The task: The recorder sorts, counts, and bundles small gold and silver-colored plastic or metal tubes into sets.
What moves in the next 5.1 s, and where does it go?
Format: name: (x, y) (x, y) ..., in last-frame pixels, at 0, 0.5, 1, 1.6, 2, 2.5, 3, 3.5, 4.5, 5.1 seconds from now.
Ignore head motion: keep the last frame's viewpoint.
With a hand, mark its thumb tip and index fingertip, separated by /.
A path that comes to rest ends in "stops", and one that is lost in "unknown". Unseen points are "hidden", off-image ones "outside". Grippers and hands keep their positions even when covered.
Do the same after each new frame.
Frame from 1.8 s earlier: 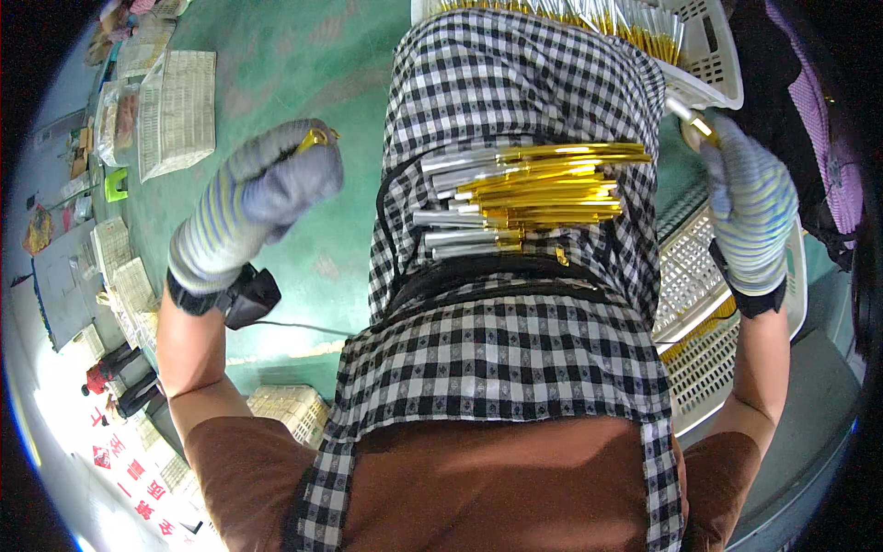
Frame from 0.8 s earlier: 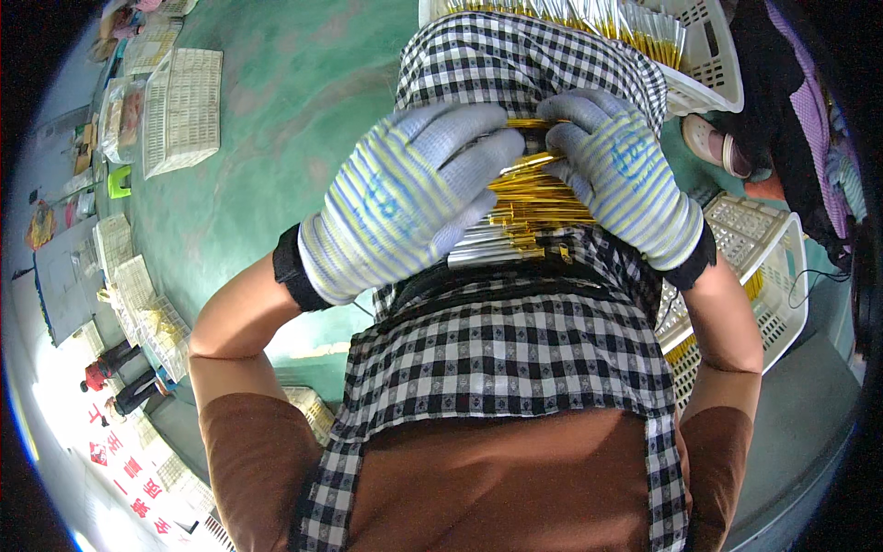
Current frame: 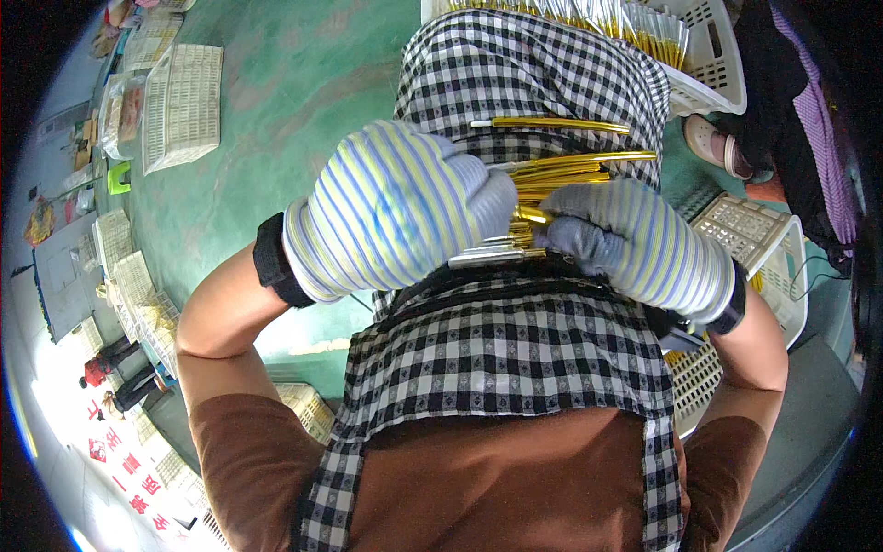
bundle of silver tubes with gold tips: (486, 251) (486, 251) (486, 251) (486, 251) (486, 251) (486, 251) (486, 251) (486, 249) (486, 245) (459, 241)
left hand: (485, 216)/(486, 190) (476, 223)/(486, 186) (463, 234)/(476, 201) (484, 233)/(491, 188) (461, 266)/(490, 227) (464, 210)/(507, 167) (467, 239)/(471, 195) (457, 235)/(462, 210) (476, 278)/(480, 203) (469, 267)/(456, 190)
right hand: (556, 236)/(552, 215) (579, 218)/(580, 185) (565, 256)/(561, 222) (561, 151)/(545, 123) (574, 175)/(574, 152) (575, 167)/(572, 141) (557, 239)/(551, 212) (562, 272)/(542, 261) (566, 260)/(563, 232) (508, 287)/(482, 202)

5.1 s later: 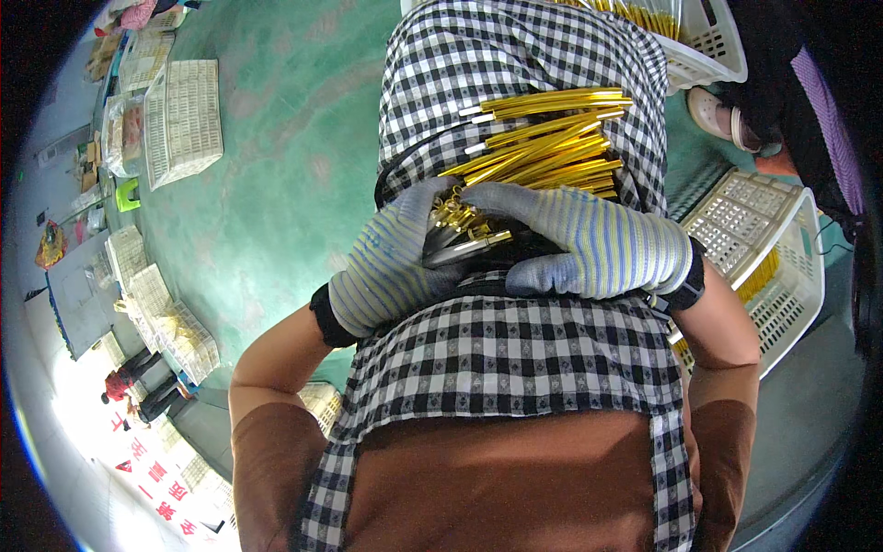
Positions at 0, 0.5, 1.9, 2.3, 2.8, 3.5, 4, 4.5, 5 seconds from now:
bundle of silver tubes with gold tips: (461, 232) (433, 220) (314, 196) (549, 76) (659, 137) hidden outside hidden hidden
left hand: (474, 257)/(456, 181) (464, 255)/(442, 182) (316, 209)/(347, 135) (568, 134)/(552, 50) (641, 202)/(669, 82) (357, 159)/(336, 121) (370, 185)/(353, 146) (406, 288)/(379, 267) (340, 249)/(312, 244)
right hand: (510, 276)/(481, 191) (513, 263)/(476, 194) (511, 270)/(481, 223) (561, 117)/(530, 58) (656, 146)/(623, 88) unknown

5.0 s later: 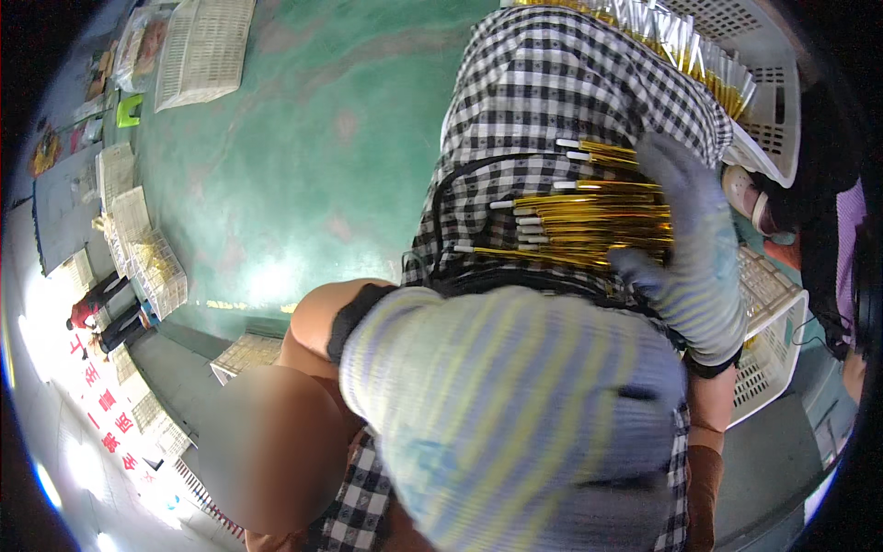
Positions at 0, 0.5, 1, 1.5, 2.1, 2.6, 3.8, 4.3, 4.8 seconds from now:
bundle of gold tubes with white tips: (600, 218) (582, 215) (600, 181) (609, 156) (746, 206) (681, 198) (631, 174) (791, 424) (673, 382)
thin gold rod: (531, 257) (531, 257) (531, 257) (538, 244) (530, 245) (552, 226) hidden hidden hidden
left hand: (484, 284)/(464, 276) (429, 177)/(394, 163) (441, 166)/(436, 149) (487, 245)/(487, 218) (475, 265)/(473, 238) (522, 225)/(519, 199) outside/(633, 18) outside/(589, 0) outside
right hand: (623, 247)/(640, 153) (592, 230)/(571, 152) (597, 192)/(579, 123) (605, 184)/(600, 122) (672, 198)/(711, 156) (578, 234)/(571, 177) (576, 226)/(549, 155) (742, 387)/(751, 363) (634, 366)/(636, 359)

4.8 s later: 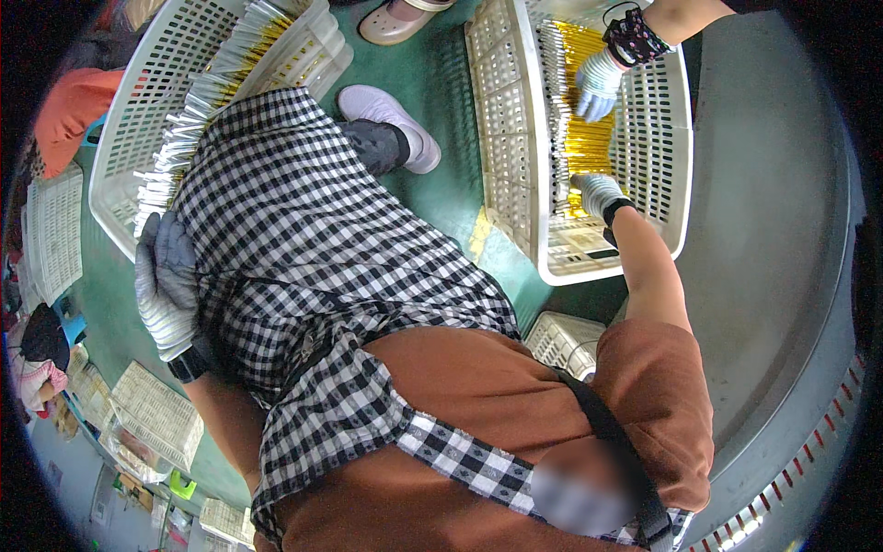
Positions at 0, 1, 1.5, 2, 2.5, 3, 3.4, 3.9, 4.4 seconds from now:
right hand: (583, 190)/(579, 182) (594, 192)/(597, 187) (556, 194)/(555, 193) (553, 195)/(549, 211) (554, 190)/(555, 196) (545, 178)/(544, 180) (547, 181)/(550, 186) (580, 187)/(589, 163) (574, 197)/(599, 173)

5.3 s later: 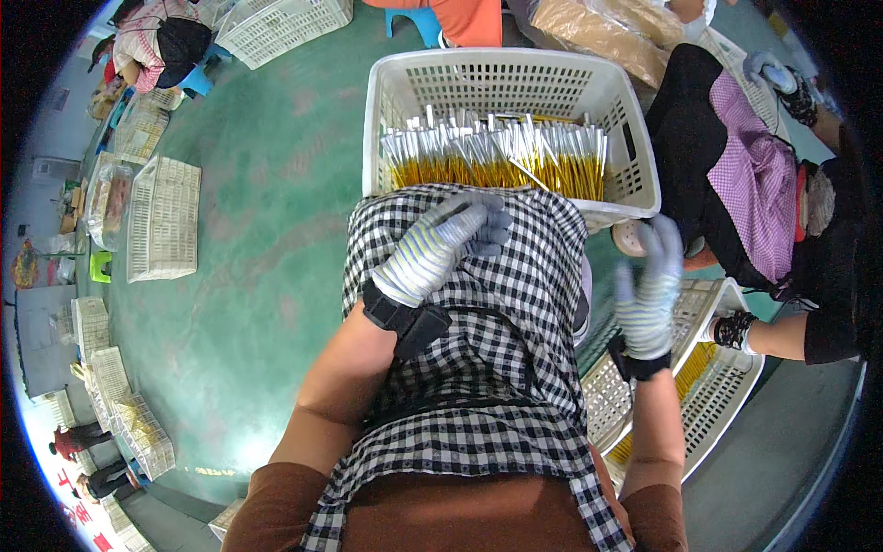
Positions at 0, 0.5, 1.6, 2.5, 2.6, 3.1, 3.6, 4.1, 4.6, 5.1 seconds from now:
left hand: (479, 207)/(500, 205) (465, 210)/(496, 206) (408, 149)/(402, 120) (405, 158)/(403, 136) (412, 160)/(407, 142) (403, 161)/(400, 145) (405, 165)/(401, 139) (410, 163)/(405, 136) (408, 156)/(396, 145) (410, 159)/(407, 149)
right hand: (625, 260)/(647, 224) (530, 208)/(539, 183) (567, 178)/(575, 181) (568, 172)/(576, 181) (572, 172)/(577, 182) (571, 171)/(578, 181) (572, 171)/(577, 177) stops

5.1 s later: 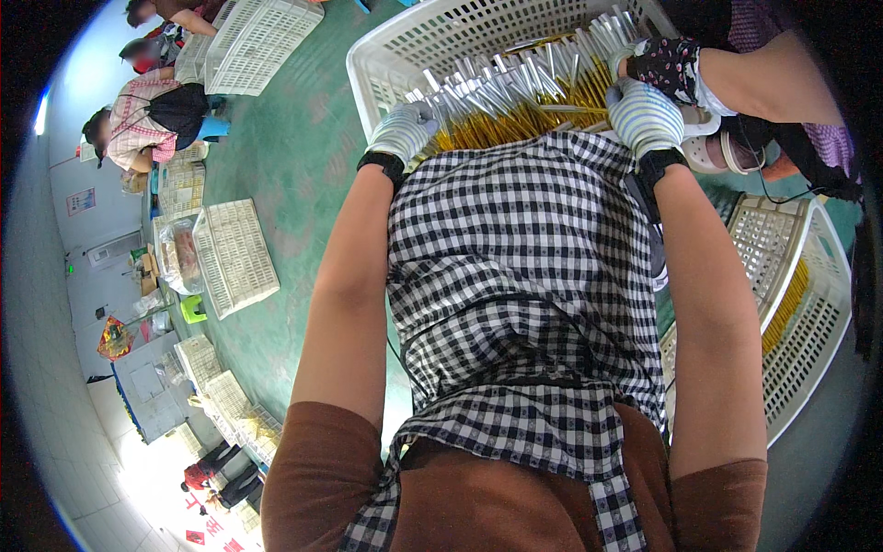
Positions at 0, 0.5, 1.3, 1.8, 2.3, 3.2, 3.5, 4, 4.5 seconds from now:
bunch of gold tubes with silver caps: hidden hidden hidden hidden hidden (427, 138) (422, 134) (394, 127) (509, 286)
left hand: (434, 126)/(429, 116) (433, 127)/(426, 120) (434, 124)/(448, 92) (436, 117)/(419, 106) (437, 116)/(439, 100) (441, 146)/(431, 141) (425, 151)/(419, 147) (341, 156)/(352, 135) (450, 378)/(477, 327)

